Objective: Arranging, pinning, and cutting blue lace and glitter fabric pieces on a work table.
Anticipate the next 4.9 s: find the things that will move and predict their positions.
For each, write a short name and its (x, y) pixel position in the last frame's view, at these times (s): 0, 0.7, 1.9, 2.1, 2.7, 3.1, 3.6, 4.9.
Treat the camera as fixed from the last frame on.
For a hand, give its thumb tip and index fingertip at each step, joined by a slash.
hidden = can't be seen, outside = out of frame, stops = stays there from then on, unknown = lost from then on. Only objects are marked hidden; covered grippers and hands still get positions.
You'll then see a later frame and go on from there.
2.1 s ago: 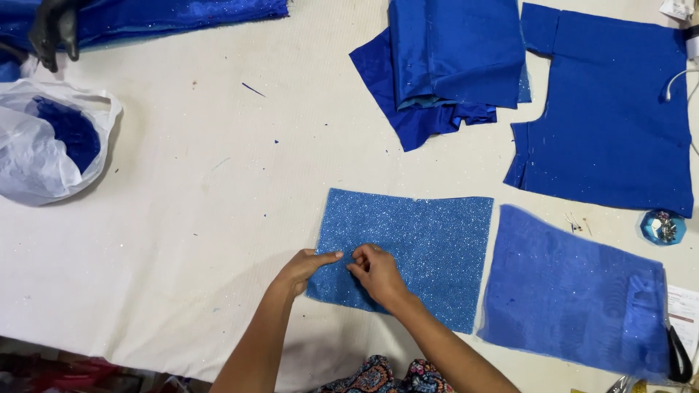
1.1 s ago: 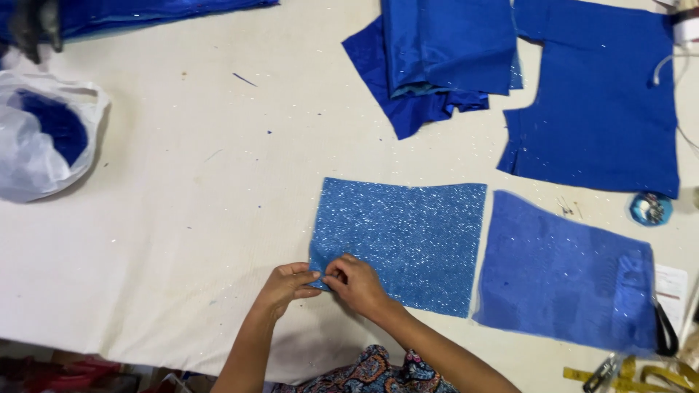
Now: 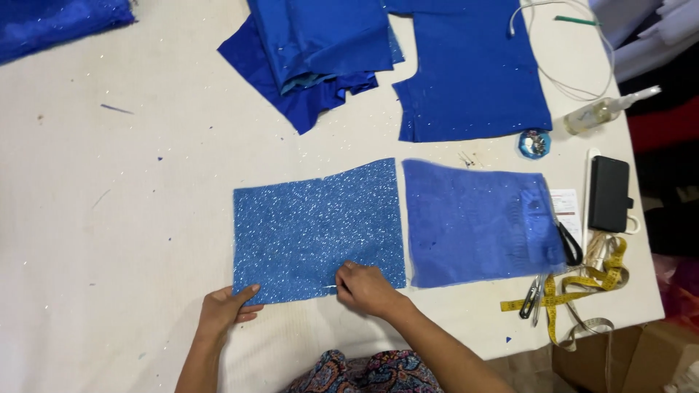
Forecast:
blue glitter fabric panel: (319, 235) (319, 234) (315, 240) (306, 246) (305, 255) (306, 252) (304, 246) (304, 246)
left hand: (260, 284)/(241, 291) (259, 282)/(238, 288) (252, 290)/(222, 292) (245, 297)/(215, 299) (296, 322)/(298, 292) (297, 315)/(301, 290) (387, 274)/(381, 258) (434, 252)/(424, 248)
right hand: (343, 285)/(343, 289) (481, 163)/(477, 162) (404, 286)/(404, 276) (392, 295)/(396, 282) (386, 305)/(390, 290) (386, 306)/(392, 289) (532, 256)/(549, 251) (529, 238)/(535, 233)

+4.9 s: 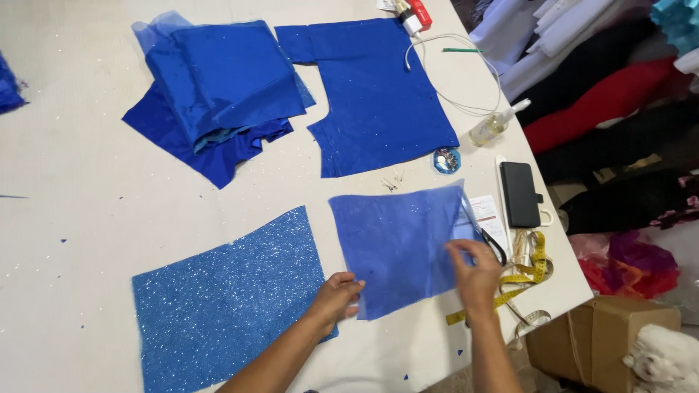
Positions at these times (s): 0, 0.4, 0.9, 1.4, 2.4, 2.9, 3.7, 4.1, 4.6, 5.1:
sheer blue fabric panel: (402, 249) (312, 289) (222, 309) (227, 305) stops
left hand: (362, 281)/(357, 278) (272, 311)/(274, 297) (162, 337)/(164, 321) (168, 349)/(172, 333) (170, 345)/(175, 332) (171, 347)/(174, 335) (168, 340)/(172, 327) (174, 342)/(173, 328) (173, 341)/(173, 328) (172, 337)/(174, 340)
right hand: (446, 251)/(450, 246) (251, 361)/(252, 356) (298, 294)/(301, 281) (308, 261)/(314, 249) (302, 240)/(307, 226) (302, 234)/(308, 238) (299, 231)/(311, 242) (295, 213)/(304, 221) (301, 195)/(303, 220) (296, 230)/(312, 240)

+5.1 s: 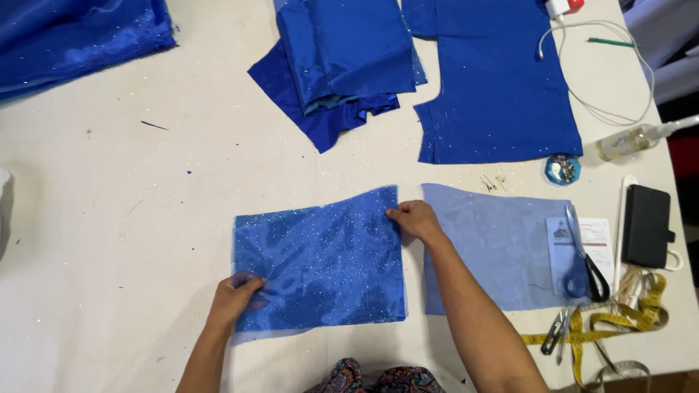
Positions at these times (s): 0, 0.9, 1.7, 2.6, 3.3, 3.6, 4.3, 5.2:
sheer blue fabric panel: (320, 264) (319, 262) (320, 267) (317, 266) (318, 265) (319, 265) (349, 260) (357, 250)
left hand: (264, 279)/(265, 282) (267, 277)/(265, 283) (269, 281)/(267, 283) (253, 267)/(255, 263) (268, 273)/(265, 248) (262, 285)/(251, 261) (338, 268)/(329, 239) (372, 278)/(360, 241)
right hand: (387, 209)/(401, 223) (393, 270)/(411, 297) (400, 307)/(408, 312) (340, 291)/(335, 242) (338, 284)/(334, 253) (337, 296)/(333, 251) (352, 269)/(351, 242) (374, 253)/(374, 253)

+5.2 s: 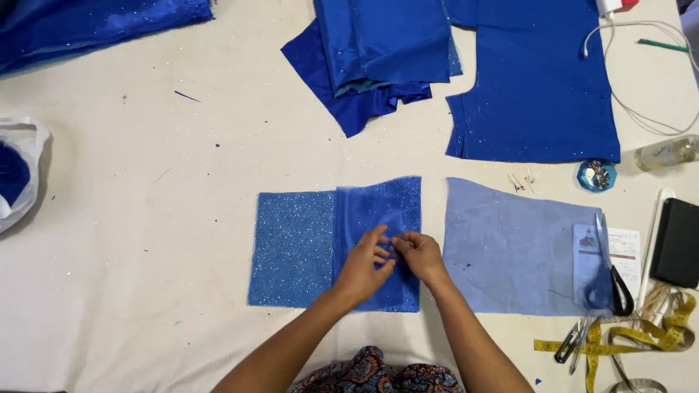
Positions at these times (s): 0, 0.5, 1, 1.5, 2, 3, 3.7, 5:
sheer blue fabric panel: (378, 235) (383, 247) stops
left hand: (391, 263)/(383, 226) (393, 266)/(382, 212) (393, 263)/(384, 212) (393, 262)/(387, 213) (393, 259)/(388, 212) (395, 269)/(389, 212) (389, 283)/(389, 212) (380, 285)/(389, 211)
right hand: (393, 240)/(393, 241) (406, 241)/(404, 242) (410, 241)/(408, 243) (422, 241)/(418, 244) (422, 241)/(418, 244) (418, 302)/(430, 298) (417, 302)/(429, 304) (413, 302)/(425, 301)

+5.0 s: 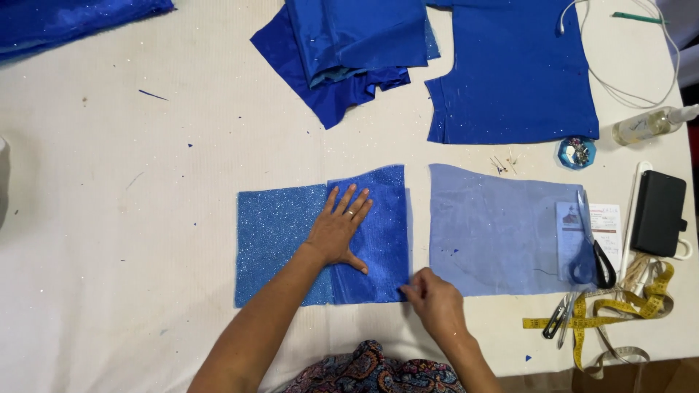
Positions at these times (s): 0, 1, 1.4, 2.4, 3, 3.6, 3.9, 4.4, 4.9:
black-handled scissors: (589, 242) (589, 242) (589, 242) (589, 242) (592, 247) (592, 242) (604, 238) (512, 196) (386, 139)
right hand: (401, 290)/(413, 288) (334, 295)/(345, 289) (335, 297)/(346, 291) (335, 299)/(345, 292) (584, 270)/(596, 266) (633, 268)/(643, 250) (613, 280)/(611, 258) (626, 210)/(669, 187) (408, 164)/(412, 141)

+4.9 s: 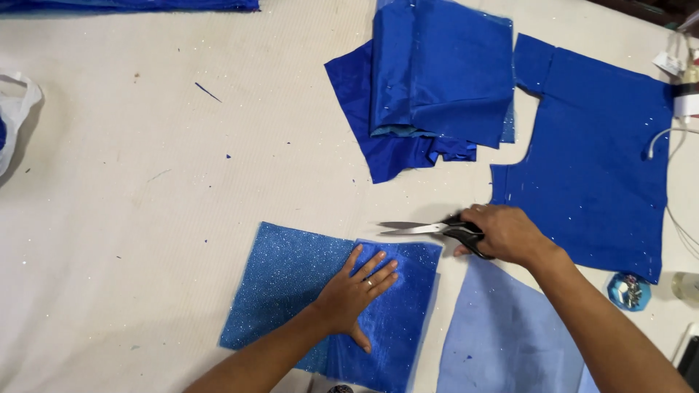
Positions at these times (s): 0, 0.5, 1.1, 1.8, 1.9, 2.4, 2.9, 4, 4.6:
black-handled scissors: (442, 228) (405, 214) (404, 208) (408, 219) (409, 219) (408, 223) (413, 223) outside outside
right hand: (454, 255)/(464, 228) (431, 228)/(422, 206) (444, 197)/(420, 195) (438, 236)/(423, 214) (438, 239)/(427, 221) (435, 251)/(433, 231) (436, 250)/(435, 229) outside outside/(350, 391)

